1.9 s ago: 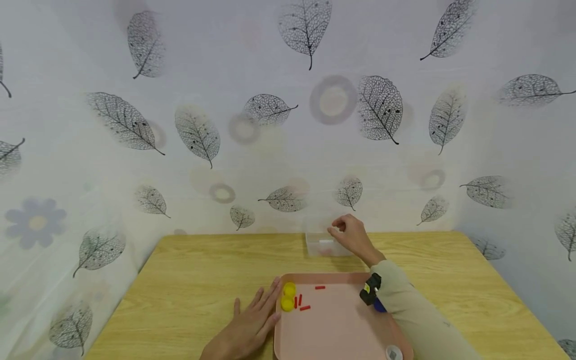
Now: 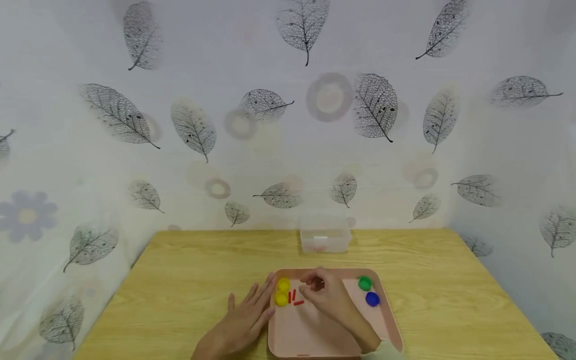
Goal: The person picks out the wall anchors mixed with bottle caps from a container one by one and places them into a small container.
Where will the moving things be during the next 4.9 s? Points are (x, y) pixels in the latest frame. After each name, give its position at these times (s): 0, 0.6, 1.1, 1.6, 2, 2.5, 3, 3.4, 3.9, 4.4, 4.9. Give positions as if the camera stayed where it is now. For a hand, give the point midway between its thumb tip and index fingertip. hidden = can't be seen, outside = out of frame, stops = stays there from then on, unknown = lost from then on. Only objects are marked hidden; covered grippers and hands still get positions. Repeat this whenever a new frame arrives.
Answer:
red wall anchor: (299, 302) (299, 302) (299, 302) (298, 303) (299, 303) (307, 293) (324, 282) (334, 266) (341, 243) (337, 232) (332, 225)
right hand: (301, 285) (300, 300) (301, 305) (300, 306) (302, 305) (310, 296) (328, 287) (338, 270) (344, 248) (340, 235) (334, 228)

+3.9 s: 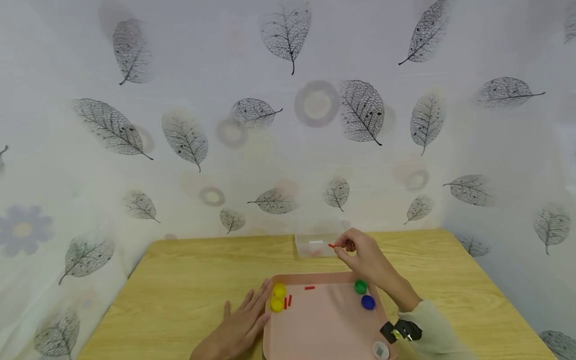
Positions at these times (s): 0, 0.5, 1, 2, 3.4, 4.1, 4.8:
red wall anchor: (332, 245) (328, 234) (324, 228) (318, 230) (298, 240) stops
right hand: (335, 250) (331, 238) (326, 231) (320, 232) (317, 246) (305, 270) (293, 286)

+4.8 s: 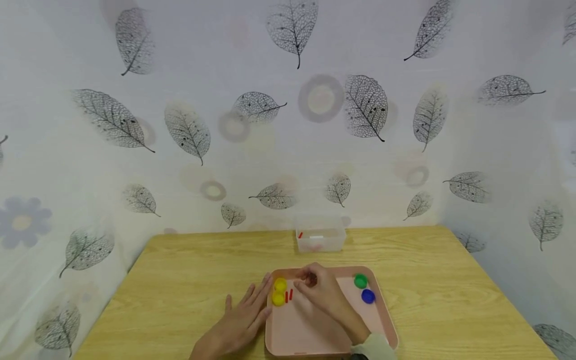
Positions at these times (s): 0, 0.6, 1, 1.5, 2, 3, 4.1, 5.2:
red wall anchor: (291, 294) (291, 294) (291, 294) (291, 295) (292, 296) (310, 278) (318, 238) (317, 225)
right hand: (296, 281) (295, 293) (291, 297) (291, 297) (292, 299) (309, 281) (318, 242) (317, 227)

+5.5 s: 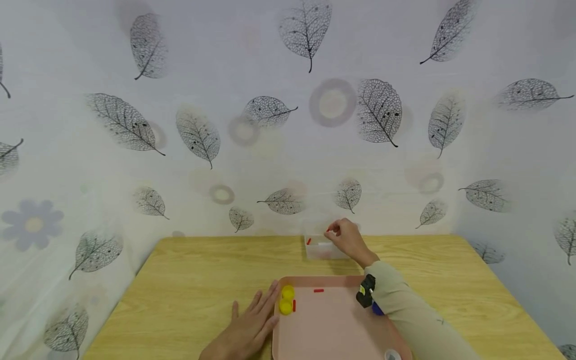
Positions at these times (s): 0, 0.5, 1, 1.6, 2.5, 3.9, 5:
right hand: (327, 233) (328, 231) (330, 234) (330, 249) (319, 287) (320, 301) (318, 295)

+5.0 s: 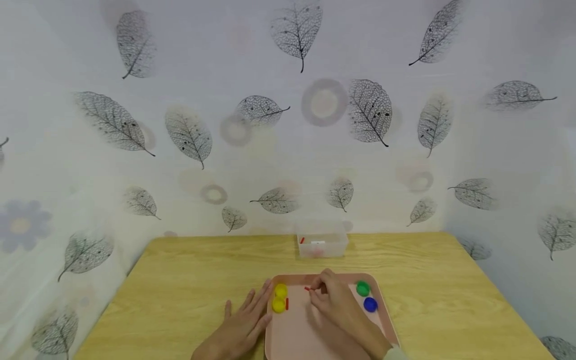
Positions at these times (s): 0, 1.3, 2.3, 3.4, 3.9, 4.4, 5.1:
red wall anchor: (308, 289) (329, 246) (315, 232) (309, 235) hidden hidden hidden
right hand: (311, 293) (333, 250) (318, 234) (311, 237) (314, 235) (316, 236) (314, 255)

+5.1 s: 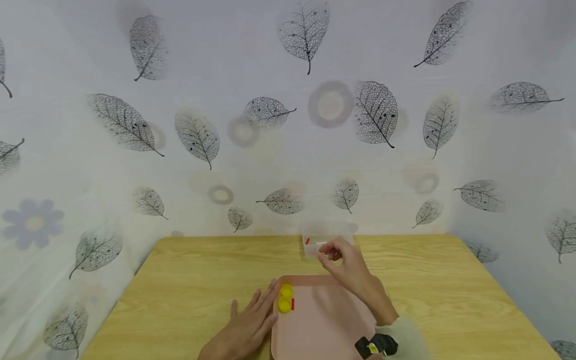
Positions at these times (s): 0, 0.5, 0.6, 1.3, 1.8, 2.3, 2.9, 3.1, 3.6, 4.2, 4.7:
red wall anchor: (292, 304) (292, 304) (292, 304) (292, 304) (292, 304) (292, 304) (293, 303) (294, 303) (303, 290) (326, 274) (337, 254)
right hand: (319, 256) (309, 275) (306, 277) (298, 293) (294, 302) (292, 306) (293, 306) (294, 306) (303, 294) (327, 278) (337, 259)

